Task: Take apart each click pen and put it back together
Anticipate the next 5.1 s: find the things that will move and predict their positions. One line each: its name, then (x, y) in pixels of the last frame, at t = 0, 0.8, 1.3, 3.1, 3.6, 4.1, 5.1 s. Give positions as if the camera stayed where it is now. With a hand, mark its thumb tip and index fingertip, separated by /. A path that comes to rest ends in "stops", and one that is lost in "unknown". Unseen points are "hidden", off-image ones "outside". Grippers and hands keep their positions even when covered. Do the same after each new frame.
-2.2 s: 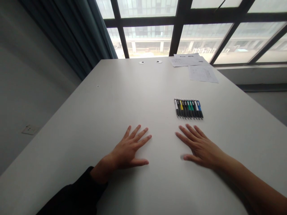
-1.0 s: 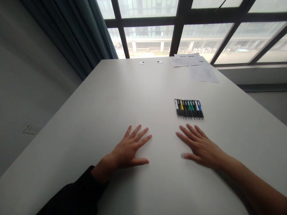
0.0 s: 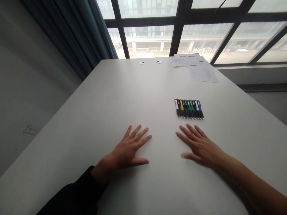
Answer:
blue click pen with black grip: (200, 109) (200, 109) (200, 109) hidden (199, 108) (199, 108) (186, 108)
bunch of assorted click pens: (189, 109) (189, 109) (189, 109) (189, 109) (189, 109) (189, 109) (176, 110)

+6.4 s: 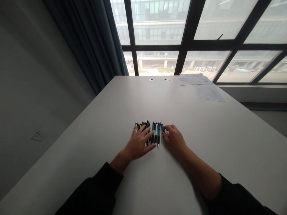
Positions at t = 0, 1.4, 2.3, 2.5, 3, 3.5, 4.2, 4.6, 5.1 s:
left hand: (155, 145)/(154, 131) (158, 149)/(158, 133) (152, 141)/(153, 126) (154, 145)/(156, 128) (155, 140)/(157, 128) (152, 142)/(149, 122) (146, 195)/(155, 159) (164, 197)/(170, 159) (163, 191)/(166, 156)
right hand: (164, 133)/(162, 130) (160, 134)/(158, 131) (151, 136)/(156, 121) (152, 136)/(156, 120) unknown

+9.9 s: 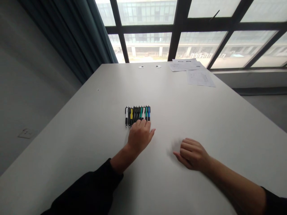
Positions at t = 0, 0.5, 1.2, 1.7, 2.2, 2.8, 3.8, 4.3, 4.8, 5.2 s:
blue click pen with black grip: (149, 115) (148, 114) (167, 115) (164, 118) (167, 115) (167, 116) (168, 117) (168, 118) stops
left hand: (153, 129)/(149, 126) (151, 122)/(148, 121) (155, 120)/(154, 121) (152, 118)/(150, 116) (151, 118)/(150, 116) (151, 117)/(150, 116) (152, 116)/(150, 122) (150, 116)/(149, 125) (150, 117)/(148, 128) (150, 116)/(146, 130)
right hand: (175, 152)/(186, 161) (162, 140)/(172, 149) (181, 118)/(181, 112) (183, 122)/(182, 121) (186, 118)/(186, 115) (186, 118)/(185, 118) (187, 117)/(186, 122) (187, 118)/(186, 126) (186, 116)/(187, 129) (186, 116)/(189, 131)

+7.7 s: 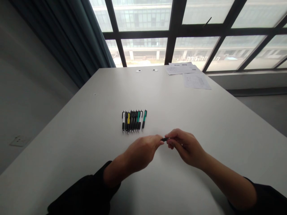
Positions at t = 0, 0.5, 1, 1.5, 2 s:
blue click pen with black grip: (159, 142) (163, 143) (164, 144) (166, 145) (166, 147)
left hand: (162, 143)/(161, 148) (164, 145)/(162, 151) (166, 146)/(160, 153) (167, 146)/(159, 157) (168, 146)/(157, 158)
right hand: (170, 140)/(168, 142) (172, 146)/(169, 137) (170, 148)/(171, 148) (171, 149)/(169, 150) (174, 149)/(169, 150)

